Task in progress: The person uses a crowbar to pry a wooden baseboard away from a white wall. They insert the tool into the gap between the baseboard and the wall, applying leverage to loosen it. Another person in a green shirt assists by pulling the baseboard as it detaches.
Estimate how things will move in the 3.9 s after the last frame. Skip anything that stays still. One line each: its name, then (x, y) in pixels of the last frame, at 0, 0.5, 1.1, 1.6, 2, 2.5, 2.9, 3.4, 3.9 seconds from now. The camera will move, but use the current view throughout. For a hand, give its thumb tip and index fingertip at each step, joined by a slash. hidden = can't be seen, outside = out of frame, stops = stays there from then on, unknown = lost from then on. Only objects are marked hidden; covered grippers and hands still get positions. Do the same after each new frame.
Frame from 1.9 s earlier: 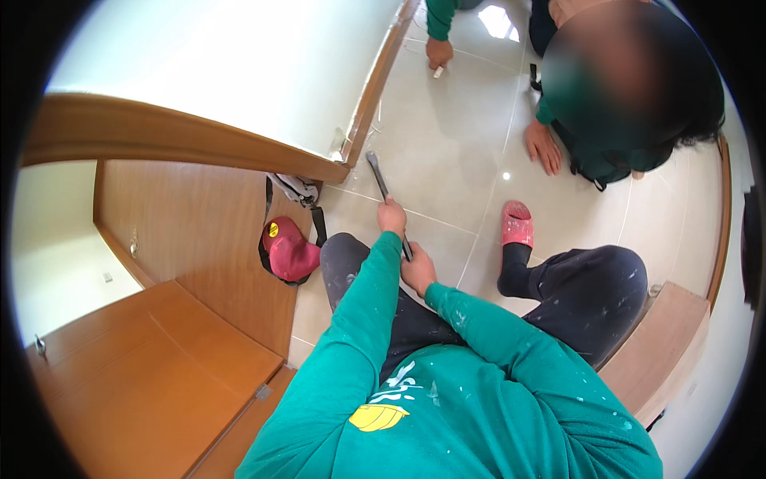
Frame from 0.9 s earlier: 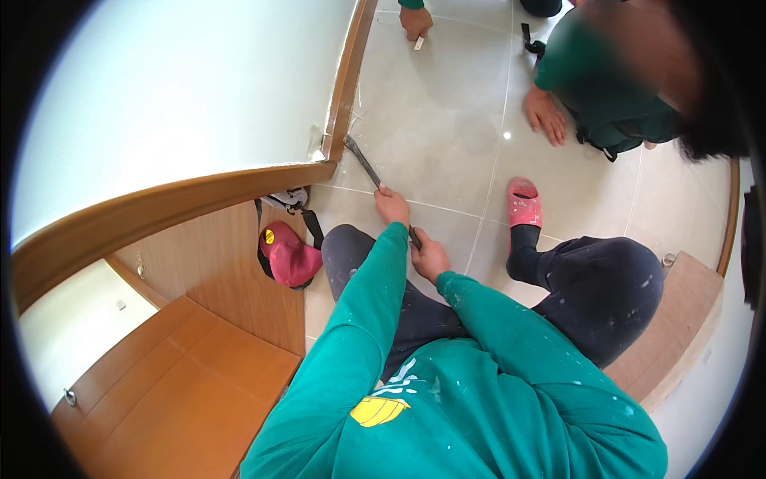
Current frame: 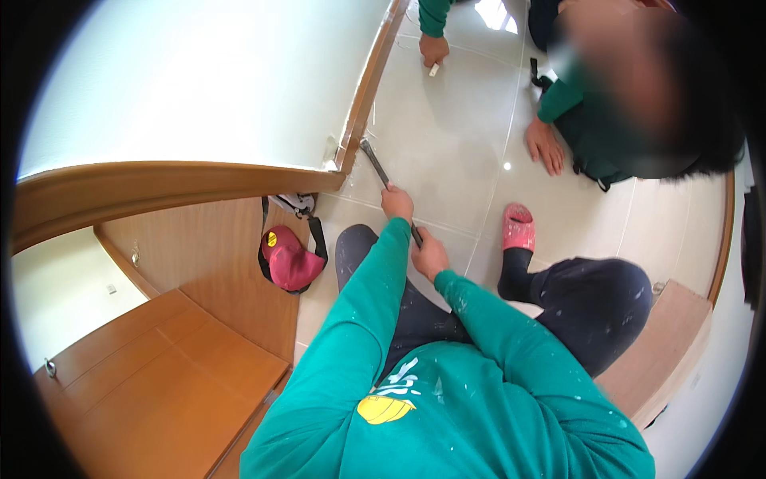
dark metal crowbar: (394, 196) (394, 195) (405, 208) (381, 208) (334, 214) (307, 212) (315, 201) (319, 204) (339, 134)
left hand: (387, 180)/(392, 188) (391, 185)/(395, 193) (401, 177)/(401, 188) (378, 182)/(369, 194) (329, 181)/(340, 198) (275, 256)/(309, 216) (319, 205)/(318, 197) (324, 206)/(322, 198) (402, 123)/(400, 127)
right hand: (416, 242)/(416, 230) (417, 246)/(418, 231) (429, 248)/(428, 248) (410, 243)/(400, 231) (321, 257)/(318, 235) (274, 288)/(293, 254) (266, 281)/(273, 268) (291, 277)/(288, 269) (340, 167)/(321, 156)

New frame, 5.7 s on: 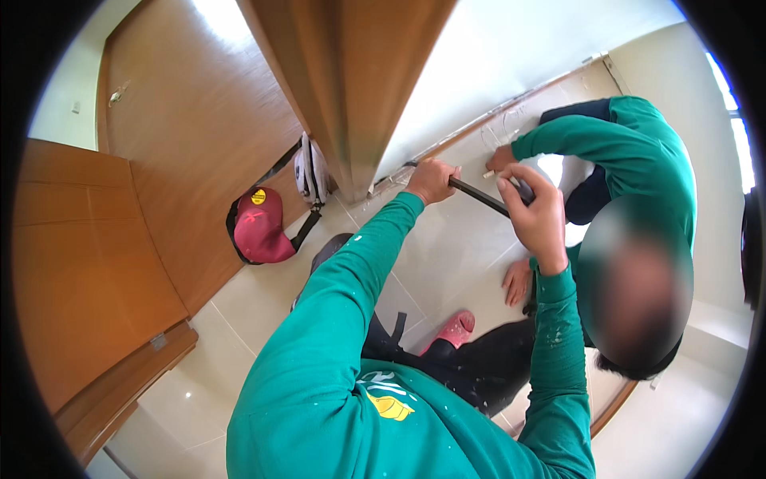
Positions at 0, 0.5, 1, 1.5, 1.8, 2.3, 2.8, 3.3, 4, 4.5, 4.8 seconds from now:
dark metal crowbar: (469, 189) (458, 169) (455, 159) (454, 169) (456, 163) (456, 182) (457, 218) (466, 200) (457, 203) (458, 177) (457, 196)
left hand: (459, 173)/(449, 182) (452, 160)/(443, 165) (450, 152)/(444, 156) (394, 194)/(384, 176) (391, 187)/(386, 175) stops
right hand: (500, 179)/(504, 174) (477, 146)/(481, 141) (469, 125)/(480, 114) (465, 128)/(480, 119) (457, 113)/(472, 103) (467, 148)/(487, 136) (481, 221)/(500, 215) (494, 183)/(515, 177) (494, 217)/(514, 216) (478, 143)/(497, 141) (488, 176)/(510, 179)

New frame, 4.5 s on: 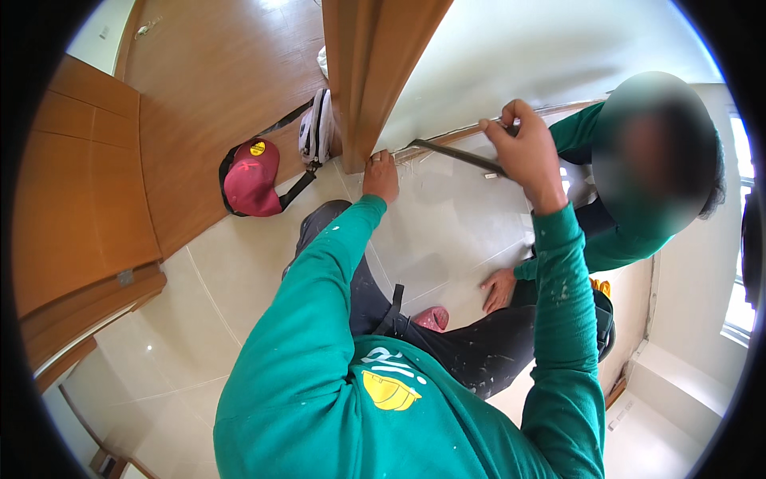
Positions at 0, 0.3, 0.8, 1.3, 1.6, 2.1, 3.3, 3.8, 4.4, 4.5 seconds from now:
dark metal crowbar: (461, 156) (457, 173) (457, 151) (445, 188) (494, 209) (450, 244) (405, 227) stops
left hand: (388, 171)/(388, 162) (389, 166)/(390, 159) (389, 170)/(389, 162) (388, 168)/(389, 161) (385, 169)/(387, 159) (402, 198)/(420, 210) (383, 174)/(388, 183) (400, 212)/(399, 221) (403, 218)/(398, 227) (403, 218)/(399, 227)
right hand: (487, 125)/(507, 129) (492, 158)/(514, 166) (485, 127)/(510, 142) (474, 214)/(496, 234) (547, 230)/(576, 253) (504, 267)/(505, 283) (427, 271)/(432, 279) (421, 272)/(429, 279) stops

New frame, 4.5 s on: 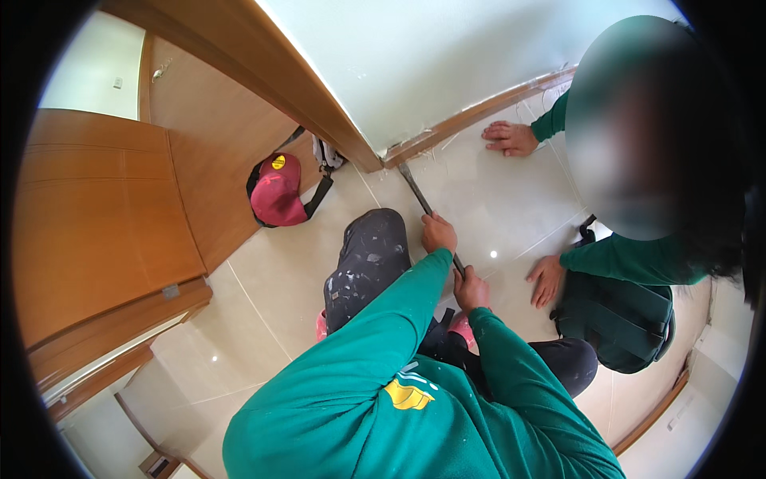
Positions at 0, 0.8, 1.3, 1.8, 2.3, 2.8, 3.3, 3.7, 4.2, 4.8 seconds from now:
dark metal crowbar: (433, 220) (432, 220) (431, 219) (438, 224) (434, 221) (426, 161) (443, 153) (450, 146) (452, 148) (441, 149)
left hand: (435, 211)/(433, 221) (435, 212)/(429, 220) (435, 213)/(429, 221) (440, 215)/(435, 223) (442, 224)/(434, 226) (436, 170)/(428, 169) (450, 151)/(450, 146) (459, 138)/(456, 133) (467, 139)/(467, 136) (455, 147)/(455, 142)
right hand: (456, 271)/(466, 275) (454, 270)/(460, 275) (455, 273)/(460, 275) (459, 279)/(467, 282) (428, 204)/(443, 174) (434, 109)/(445, 110) (489, 86)/(493, 95) (506, 91)/(507, 97) (515, 104)/(515, 110) (502, 91)/(503, 90)

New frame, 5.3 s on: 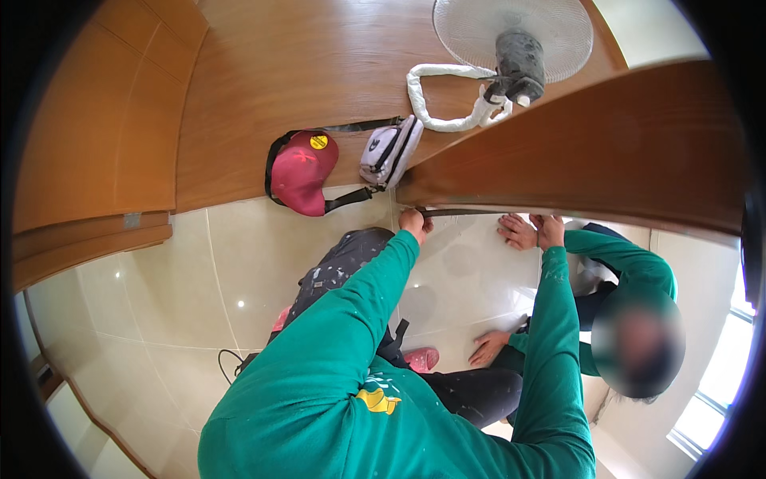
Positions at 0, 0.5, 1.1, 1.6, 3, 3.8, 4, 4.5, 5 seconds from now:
dark metal crowbar: (476, 212) (435, 220) (424, 222) (422, 221) (469, 227) (473, 234) (464, 225) (455, 223) (477, 241)
left hand: (412, 209)/(422, 207) (415, 218)/(425, 214) (414, 218)/(426, 219) (412, 219)/(423, 219) (405, 213)/(417, 218) (410, 221)/(422, 224) (413, 222)/(426, 223) (416, 225)/(428, 225) (414, 253)/(419, 260)
right hand: (543, 207)/(545, 203) (552, 219)/(551, 217) (552, 233)/(547, 234) (552, 230)/(544, 230) (554, 238)/(539, 236) (558, 241)/(545, 238) (558, 216)/(545, 215) (551, 208)/(542, 210) (548, 218)/(543, 222)

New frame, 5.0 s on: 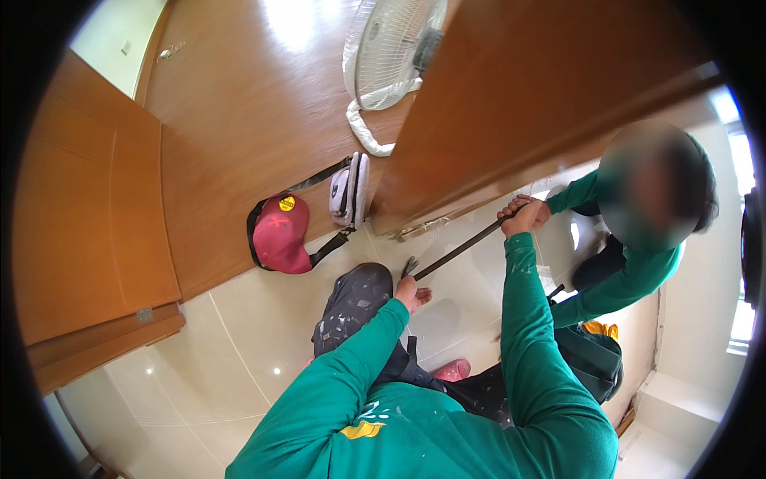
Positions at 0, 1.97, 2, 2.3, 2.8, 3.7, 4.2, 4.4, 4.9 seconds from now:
dark metal crowbar: (464, 245) (472, 223) (472, 222) (472, 217) (474, 214) (496, 265) (459, 257) (457, 263) (458, 288)
wooden baseboard: (481, 204) (481, 204) (481, 204) (463, 211) (485, 210) (542, 221) stops
left hand: (411, 276)/(419, 282) (413, 253)/(399, 236) (413, 253)/(399, 236) (416, 247)/(398, 234) (421, 245)/(399, 232) (477, 292)/(467, 298) (461, 268)/(449, 278) (464, 267)/(453, 274) (469, 293)/(460, 296)
right hand: (525, 196)/(521, 203) (548, 174)/(527, 177) (547, 172)/(529, 176) (552, 174)/(531, 173) (551, 172)/(529, 171) (560, 216)/(533, 219) (432, 322)/(421, 318) (435, 315)/(430, 309) (454, 342)/(451, 327)

